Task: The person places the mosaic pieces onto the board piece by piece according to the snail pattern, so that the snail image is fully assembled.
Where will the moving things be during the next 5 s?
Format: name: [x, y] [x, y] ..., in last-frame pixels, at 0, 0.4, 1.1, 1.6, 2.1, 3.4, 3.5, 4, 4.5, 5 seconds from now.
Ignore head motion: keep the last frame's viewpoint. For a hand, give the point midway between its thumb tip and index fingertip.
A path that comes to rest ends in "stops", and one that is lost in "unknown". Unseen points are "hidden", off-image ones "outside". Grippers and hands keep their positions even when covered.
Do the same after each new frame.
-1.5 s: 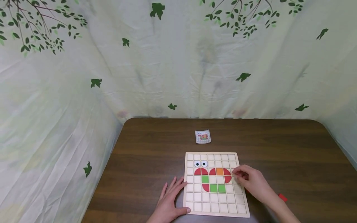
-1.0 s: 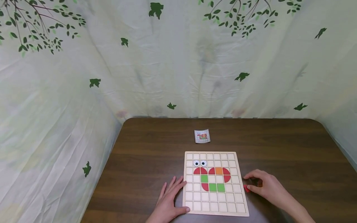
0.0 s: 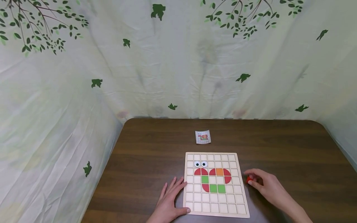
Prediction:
red quarter-circle mosaic piece: [250, 180] [241, 177] [229, 187] stops
orange square mosaic piece: hidden hidden [266, 190] [266, 190] hidden [262, 188] [262, 187] [249, 181] [235, 178] [222, 177]
right hand: [241, 179] [233, 177] [222, 188] [223, 189] [235, 189] [251, 189] [251, 189] [242, 180] [229, 177] [217, 178]

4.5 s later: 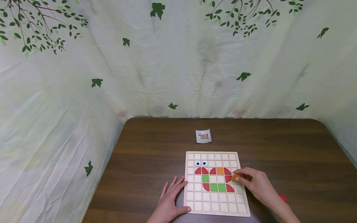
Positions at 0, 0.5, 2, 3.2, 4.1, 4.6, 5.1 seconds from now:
orange square mosaic piece: [235, 177] [223, 176] [221, 179] [221, 179] [221, 179] [221, 179] hidden
red quarter-circle mosaic piece: [283, 198] [283, 198] [283, 198] [281, 197] [262, 185] [237, 179] [220, 177]
right hand: [229, 176] [217, 177] [231, 182] [271, 197] [253, 186] [228, 181] [212, 177]

